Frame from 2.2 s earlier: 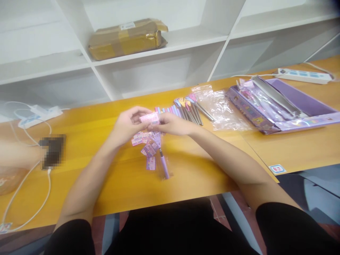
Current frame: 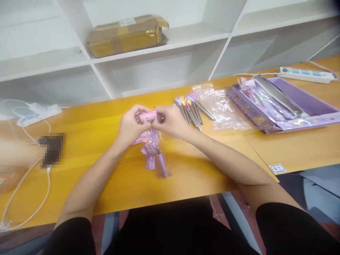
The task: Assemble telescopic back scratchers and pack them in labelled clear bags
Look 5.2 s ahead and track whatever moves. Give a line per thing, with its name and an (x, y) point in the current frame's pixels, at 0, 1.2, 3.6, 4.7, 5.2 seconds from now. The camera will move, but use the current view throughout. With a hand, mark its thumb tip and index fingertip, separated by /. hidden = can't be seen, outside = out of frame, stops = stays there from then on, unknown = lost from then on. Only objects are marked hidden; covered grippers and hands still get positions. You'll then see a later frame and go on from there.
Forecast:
telescopic metal rod with pink claw: (202, 106) (202, 106) (193, 88) (158, 113) (156, 116)
left hand: (150, 125)/(149, 113) (137, 118)/(139, 112) (132, 113)/(131, 107) (139, 117)/(141, 112) (139, 118)/(141, 112)
right hand: (154, 123)/(161, 122) (146, 129)/(152, 129) (186, 94)/(185, 91) (160, 125)/(154, 106) (156, 126)/(153, 105)

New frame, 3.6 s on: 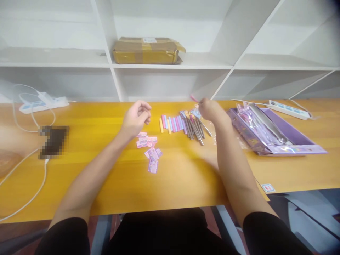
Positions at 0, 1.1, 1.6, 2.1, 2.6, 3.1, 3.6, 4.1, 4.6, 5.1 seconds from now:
telescopic metal rod with pink claw: (200, 104) (165, 120) (163, 123) (165, 119) (168, 121) (168, 128) (226, 94) (227, 99) (219, 100) (220, 102)
pink handle grip: (164, 122) (164, 122) (163, 121) (164, 112) (166, 104) (162, 113) (159, 122) (164, 132) stops
left hand: (146, 116)/(148, 111) (151, 122)/(153, 117) (150, 122)/(153, 117) (145, 120)/(144, 118) (157, 124)/(152, 121) (163, 114)/(159, 112) (161, 127)/(149, 128) (164, 137)/(155, 134) (162, 138)/(154, 134) (159, 136)/(153, 132)
right hand: (193, 108)/(192, 105) (164, 132)/(161, 114) (160, 133)/(160, 113) (163, 122)/(160, 101) (160, 118)/(163, 90) (155, 128)/(152, 101) (236, 68)/(214, 102) (228, 74)/(212, 108) (217, 76)/(202, 105) (213, 76)/(198, 105)

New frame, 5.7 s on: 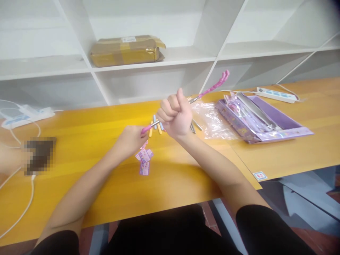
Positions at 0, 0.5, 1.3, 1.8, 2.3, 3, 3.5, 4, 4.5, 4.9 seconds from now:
telescopic metal rod with pink claw: (190, 102) (186, 105) (156, 102) (157, 101) (154, 105) (154, 106) (155, 110) (150, 114) stops
pink handle grip: (142, 132) (141, 131) (114, 115) (103, 116) (102, 118) (103, 119) (108, 122) (107, 123) (111, 123) (111, 123)
left hand: (143, 136)/(139, 139) (140, 136)/(137, 138) (120, 119)/(115, 119) (78, 99)/(95, 102) (79, 101)/(92, 105) (79, 106)/(91, 107) (86, 111)/(97, 110) (86, 114)/(96, 111) (91, 114)/(100, 112) (94, 114)/(102, 114)
right hand: (180, 81)/(171, 108) (175, 83)/(168, 108) (175, 83)/(178, 86) (176, 83)/(180, 86) (178, 87)/(184, 89) (179, 90)/(181, 92) (178, 95)/(179, 96) (171, 104)/(169, 104) (169, 105)/(169, 107) (166, 107)/(164, 107)

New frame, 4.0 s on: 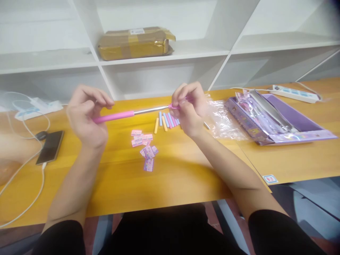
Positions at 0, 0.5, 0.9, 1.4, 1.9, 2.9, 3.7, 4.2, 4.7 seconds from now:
telescopic metal rod with pink claw: (158, 108) (159, 109) (159, 110) (158, 112) (157, 113) (162, 104) (153, 110) (155, 115) (153, 125)
pink handle grip: (114, 116) (117, 117) (118, 117) (120, 118) (121, 119) (133, 116) (130, 113) (135, 118) (112, 131)
left hand: (94, 106)/(103, 104) (98, 107)/(107, 105) (101, 106)/(109, 107) (102, 106)/(110, 108) (105, 109)/(112, 110) (139, 119)/(139, 116) (130, 114)/(131, 113) (136, 117)/(138, 120) (137, 125)/(134, 133)
right hand: (180, 98)/(178, 99) (178, 99)/(178, 102) (175, 102)/(172, 102) (173, 104)/(166, 99) (170, 105)/(166, 102) (171, 92)/(174, 93) (161, 111)/(156, 111) (163, 111)/(159, 115) (160, 118)/(160, 125)

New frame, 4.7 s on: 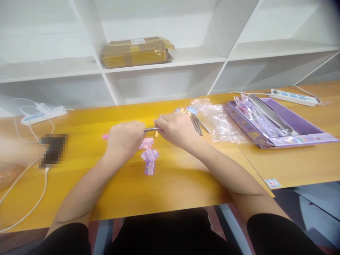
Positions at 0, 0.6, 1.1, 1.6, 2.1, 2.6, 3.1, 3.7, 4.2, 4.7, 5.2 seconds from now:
telescopic metal rod with pink claw: (154, 129) (154, 124) (155, 117) (155, 114) (155, 110) (155, 106) (157, 104) (162, 103) stops
pink handle grip: (114, 135) (117, 129) (109, 124) (105, 120) (97, 118) hidden hidden hidden hidden hidden hidden
left hand: (138, 129)/(135, 137) (131, 128)/(134, 132) (125, 122)/(127, 126) (121, 120)/(123, 123) (115, 118)/(118, 121) (107, 113)/(109, 116) (100, 112)/(99, 115) (90, 112)/(90, 117) (90, 111)/(90, 116) stops
right hand: (161, 122)/(161, 129) (161, 119)/(162, 124) (168, 113)/(168, 117) (173, 108)/(172, 113) (180, 103)/(179, 109) (189, 94)/(192, 103) (201, 93)/(202, 100) (220, 88)/(223, 97) (226, 85)/(227, 96) (222, 93)/(227, 96) (221, 92)/(229, 96)

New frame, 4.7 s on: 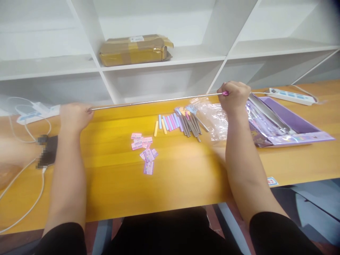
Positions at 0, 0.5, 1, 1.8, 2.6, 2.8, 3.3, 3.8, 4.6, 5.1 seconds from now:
telescopic metal rod with pink claw: (161, 101) (162, 100) (161, 101) (165, 101) (166, 101) (166, 102) (164, 107) (162, 111) (160, 112) (159, 116)
pink handle grip: hidden hidden hidden hidden hidden hidden (98, 121) (101, 123) (103, 124) (106, 126)
left hand: (89, 110)/(88, 115) (87, 110)/(85, 115) (87, 111)/(84, 116) (89, 112)/(87, 117) (90, 112)/(89, 117) (99, 114)/(99, 117) (116, 118)/(116, 122) (118, 121)/(119, 124) (120, 122)/(122, 126) (124, 124)/(127, 128)
right hand: (221, 92)/(226, 95) (221, 91)/(228, 95) (219, 91)/(227, 96) (225, 87)/(232, 94) (227, 87)/(235, 93) (214, 92)/(221, 97) (196, 100)/(199, 103) (189, 106)/(190, 107) (183, 108)/(182, 110) (176, 112)/(173, 115)

